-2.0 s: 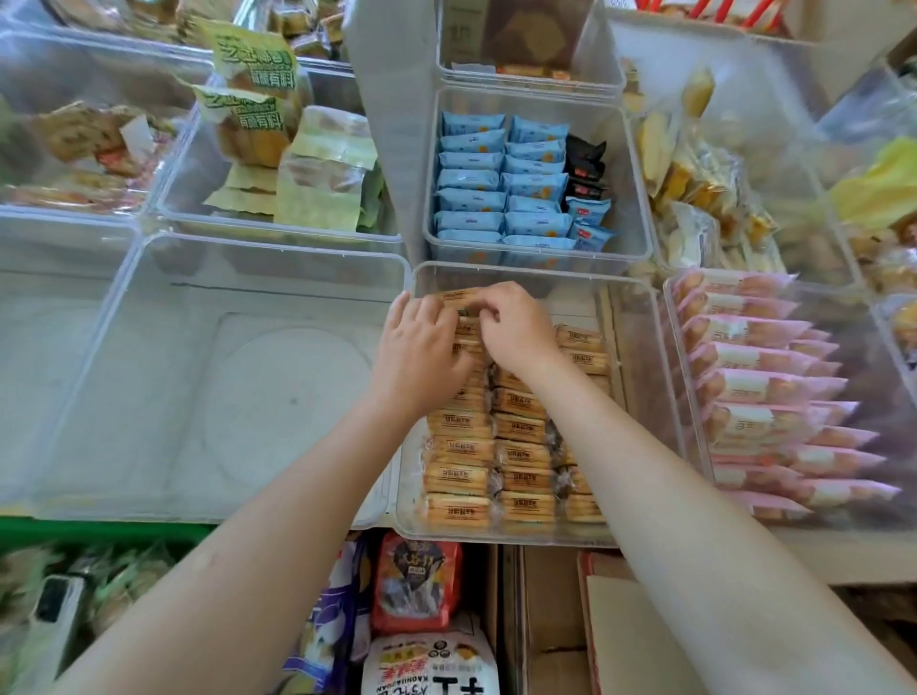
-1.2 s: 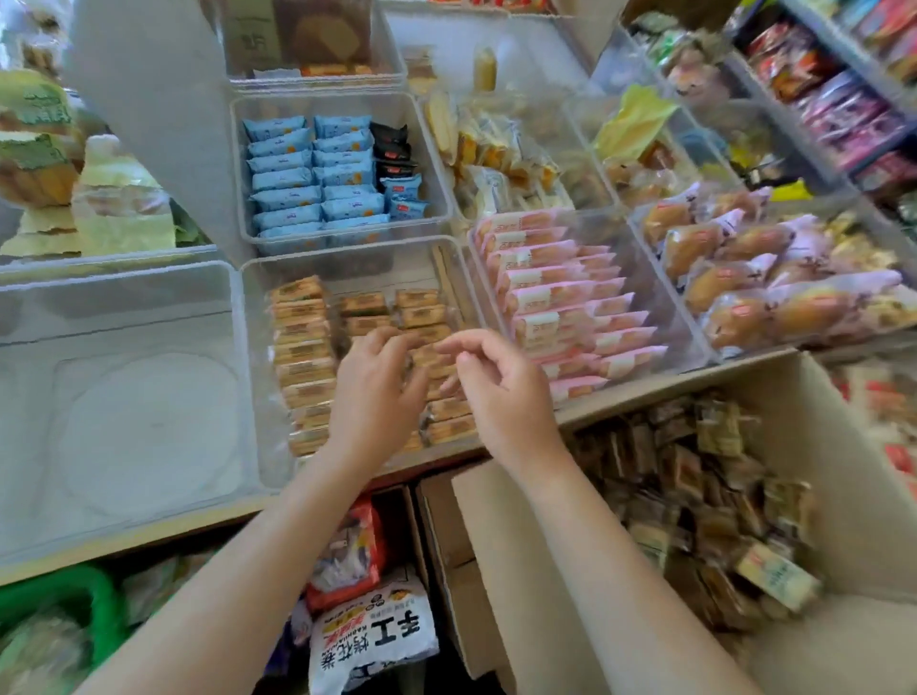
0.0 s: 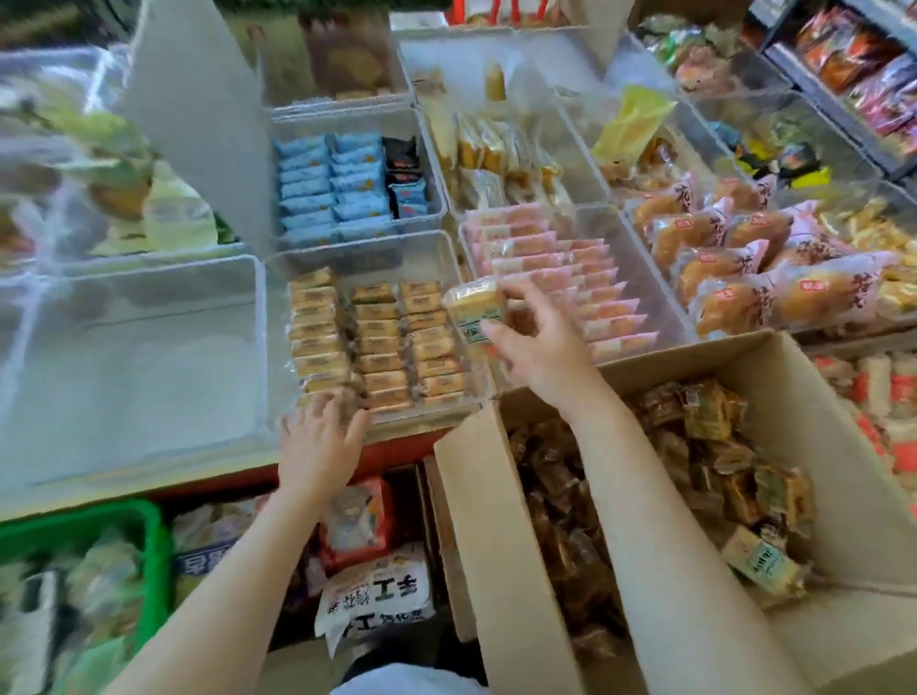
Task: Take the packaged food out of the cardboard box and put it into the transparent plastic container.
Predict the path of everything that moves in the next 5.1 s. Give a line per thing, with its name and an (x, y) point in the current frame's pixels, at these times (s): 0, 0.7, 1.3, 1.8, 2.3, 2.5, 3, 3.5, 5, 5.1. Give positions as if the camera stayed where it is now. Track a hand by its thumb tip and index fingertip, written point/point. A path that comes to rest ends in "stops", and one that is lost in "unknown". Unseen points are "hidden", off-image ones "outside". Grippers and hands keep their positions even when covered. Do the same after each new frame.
yellow cracker packet with green label: (474, 310) (380, 403) (392, 404) stops
yellow cracker packet with green label: (761, 560) (761, 560) (703, 527) (651, 497) (440, 359) (392, 339) (384, 384) stops
yellow cracker packet with green label: hidden hidden (786, 497) (786, 497) (786, 497) (786, 497) (786, 497) (781, 489) (415, 324) (398, 341)
left hand: (358, 411)/(342, 394) (365, 433)/(348, 393) (624, 500)/(617, 484) (649, 470)/(640, 451) (370, 386)/(373, 371) (363, 441)/(352, 402) (372, 424)/(360, 399) (637, 432)/(632, 357) (370, 398)/(356, 386) (371, 409)/(351, 391)
right hand: (476, 321)/(474, 295) (394, 385)/(380, 380) (732, 541)/(762, 523) (668, 476)/(654, 467) (450, 353)/(452, 332) (393, 351)/(392, 335) (401, 372)/(392, 356) (753, 488)/(794, 507) (420, 334)/(418, 312) (406, 344)/(399, 323)

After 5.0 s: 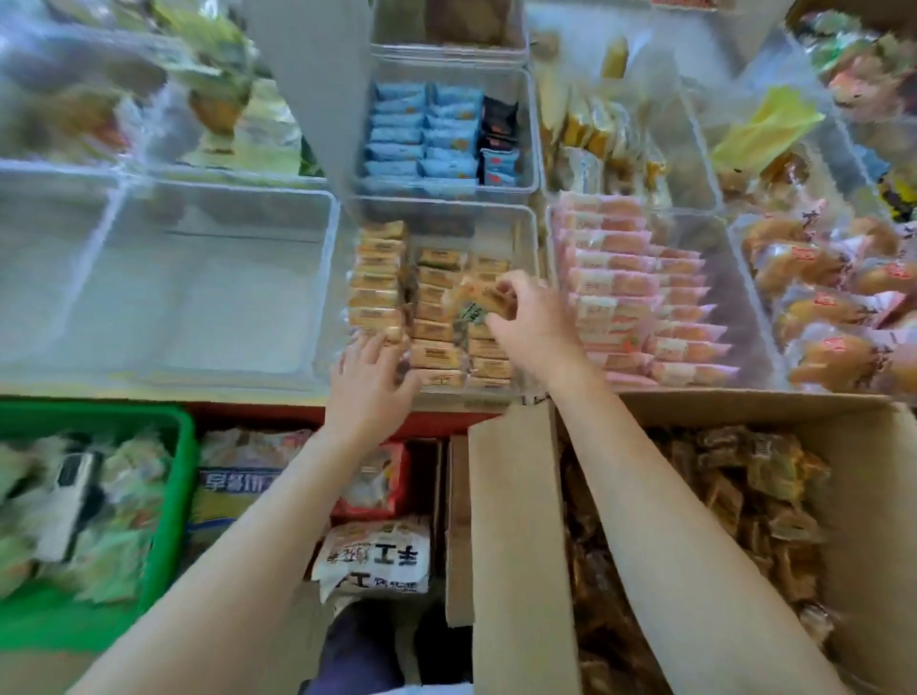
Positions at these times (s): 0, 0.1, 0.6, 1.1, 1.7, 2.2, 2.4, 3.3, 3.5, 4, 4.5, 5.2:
yellow cracker packet with green label: (480, 299) (456, 313) (435, 338) stops
yellow cracker packet with green label: (775, 466) (775, 466) (775, 466) (775, 466) (775, 466) (778, 466) (765, 457) (504, 319) (463, 296) (430, 317) stops
open cardboard box: (702, 552) (702, 552) (702, 552) (721, 585) (709, 572) (695, 566) stops
left hand: (418, 365)/(405, 349) (416, 377)/(399, 353) (417, 377)/(403, 351) (592, 504)/(553, 413) (564, 501)/(547, 424) (653, 469)/(654, 392) (663, 468)/(667, 388) (436, 345)/(451, 349) (397, 374)/(385, 348) (399, 377)/(388, 353) (672, 454)/(674, 437) (728, 503)/(732, 506)
right hand: (485, 310)/(488, 287) (466, 318)/(463, 294) (445, 338)/(442, 313) (671, 462)/(642, 454) (636, 515)/(615, 510) (787, 511)/(811, 484) (773, 489)/(809, 470) (523, 336)/(523, 315) (466, 306)/(468, 279) (444, 320)/(436, 294) (741, 496)/(722, 492) (769, 460)/(791, 459)

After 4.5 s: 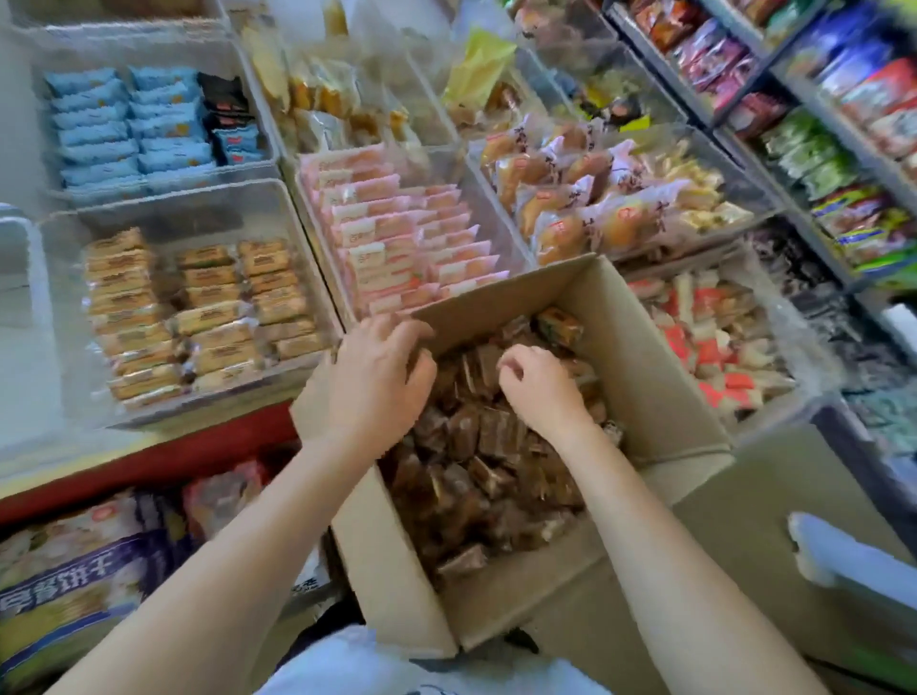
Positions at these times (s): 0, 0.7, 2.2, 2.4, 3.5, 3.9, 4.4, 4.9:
yellow cracker packet with green label: (559, 327) (547, 321) (185, 302) (197, 298) stops
yellow cracker packet with green label: hidden hidden hidden hidden hidden (552, 416) (356, 308) (215, 259)
left hand: (429, 349)/(432, 336) (509, 373)/(516, 375) (183, 374)/(168, 352) (186, 374)/(166, 357) (550, 428)/(556, 429) (578, 419)/(543, 398) (328, 332)/(316, 327) (166, 369)/(150, 336)
right hand: (511, 363)/(503, 367) (546, 331)/(562, 324) (193, 299)/(194, 282) (226, 298)/(214, 287) (611, 435)/(585, 438) (581, 391)/(575, 389) (367, 321)/(364, 303) (203, 255)/(190, 235)

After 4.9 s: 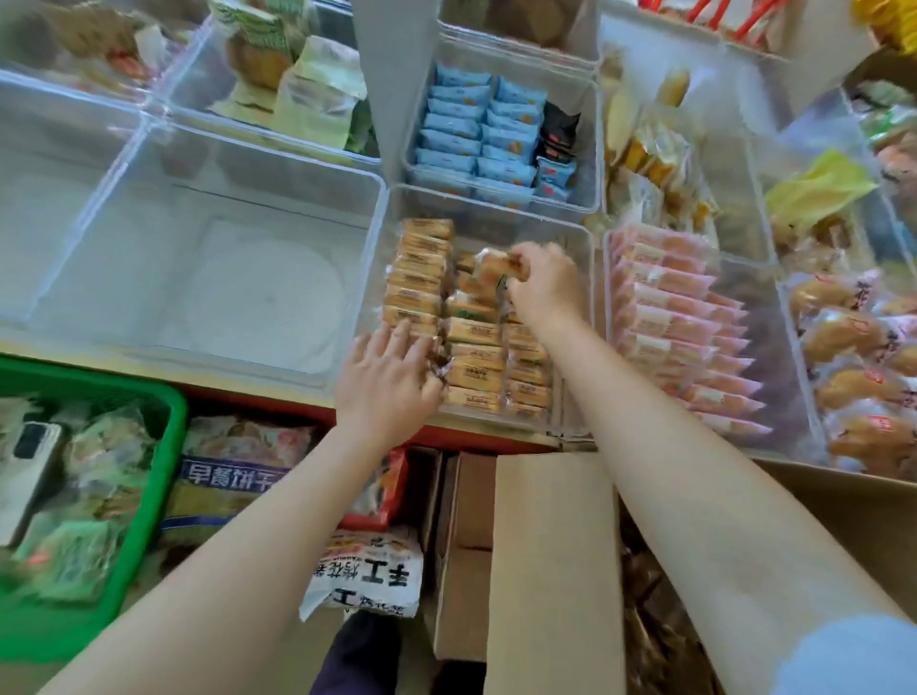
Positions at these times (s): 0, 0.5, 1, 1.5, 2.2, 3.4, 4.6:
yellow cracker packet with green label: (491, 274) (482, 290) stops
yellow cracker packet with green label: outside outside outside (789, 691) (777, 578) (480, 269) (483, 270)
open cardboard box: (702, 588) (702, 588) (702, 588) (702, 588) (702, 588) (702, 588) (733, 649)
left hand: (434, 370)/(429, 328) (434, 373)/(426, 332) (807, 622)/(808, 593) (753, 689)/(741, 676) (840, 594)/(790, 540) (438, 355)/(429, 321) (600, 538)/(605, 447)
right hand: (509, 279)/(505, 255) (522, 315)/(512, 287) (810, 686)/(808, 692) outside (838, 527)/(759, 586) (489, 272)/(498, 262) (794, 618)/(815, 570)

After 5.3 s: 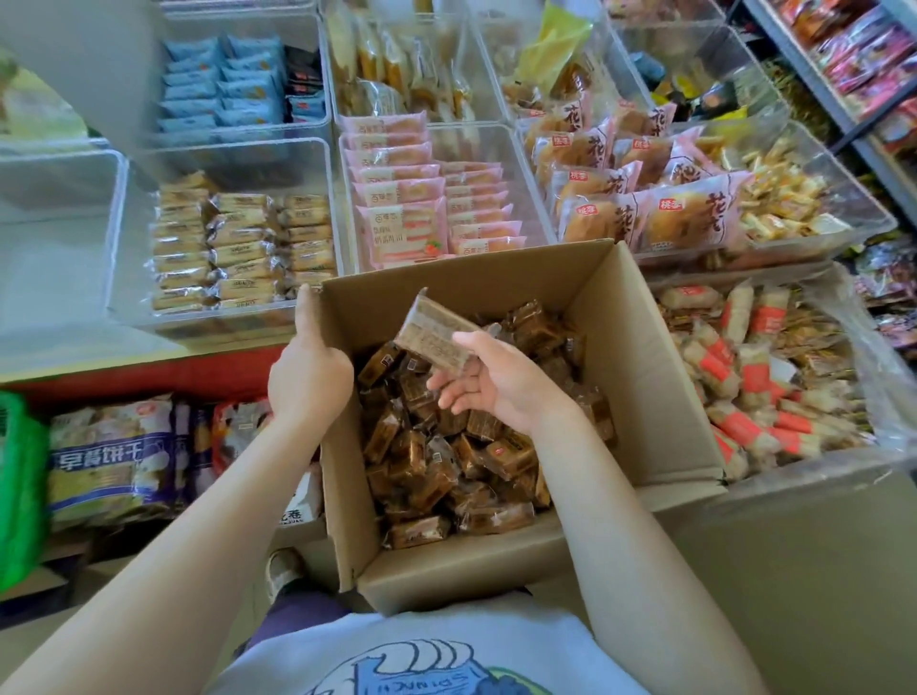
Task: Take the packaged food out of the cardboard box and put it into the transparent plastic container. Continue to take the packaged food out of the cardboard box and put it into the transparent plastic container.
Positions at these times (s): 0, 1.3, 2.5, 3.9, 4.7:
brown cracker packet: (437, 334) (108, 318) hidden hidden (101, 339)
brown cracker packet: hidden hidden (459, 350) (121, 329) (110, 295)
open cardboard box: (494, 423) (231, 391) (454, 402) (188, 359) (491, 417)
left hand: (329, 343)/(296, 286) (86, 319)/(98, 310) (334, 334)/(329, 280) outside/(11, 348) (352, 333)/(328, 285)
right hand: (449, 335)/(425, 344) (90, 308)/(109, 298) (431, 353)/(470, 345) (97, 319)/(108, 323) (450, 363)/(464, 360)

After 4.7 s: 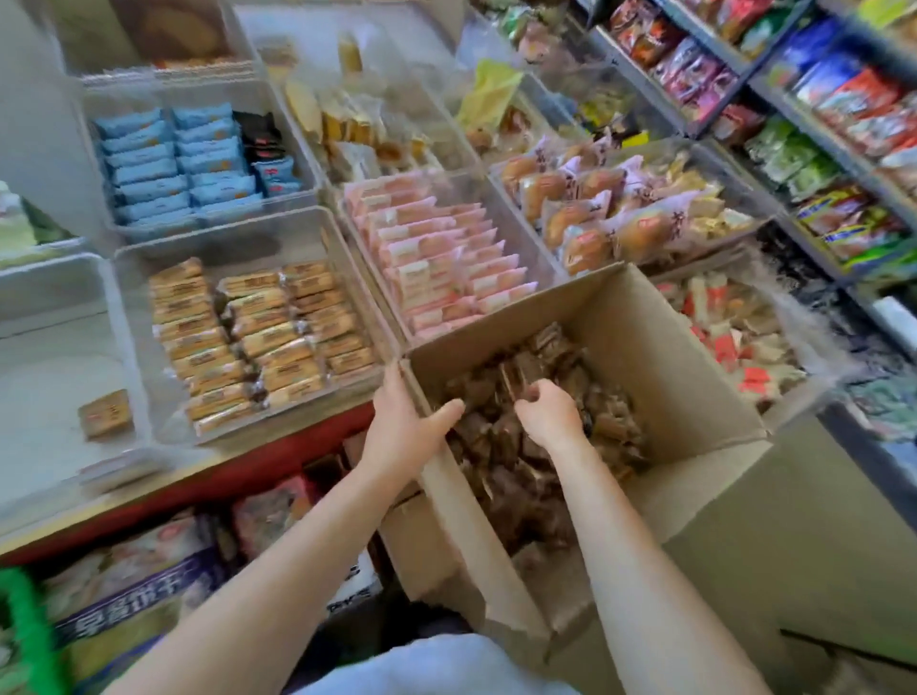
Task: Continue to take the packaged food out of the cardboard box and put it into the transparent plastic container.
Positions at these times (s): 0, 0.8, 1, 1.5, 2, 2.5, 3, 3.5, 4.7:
brown cracker packet: (106, 414) (106, 414) (106, 414) (106, 414) (119, 422) (107, 445) stops
brown cracker packet: (519, 384) (446, 373) (318, 359) (52, 378) (101, 365) (90, 385) (106, 431) (91, 405) (91, 405)
left hand: (454, 396)/(401, 353) (389, 348)/(401, 343) (273, 355)/(296, 347) outside (112, 423)/(115, 409) (79, 444)/(92, 433) (61, 412)/(89, 427) (117, 339)/(129, 332) (342, 337)/(361, 334)
right hand: (520, 399)/(524, 391) (461, 368)/(444, 341) (311, 336)/(311, 308) outside/(10, 366) (78, 378)/(76, 352) (90, 386)/(71, 380) (91, 416)/(93, 410) (273, 363)/(262, 356) (476, 312)/(432, 325)

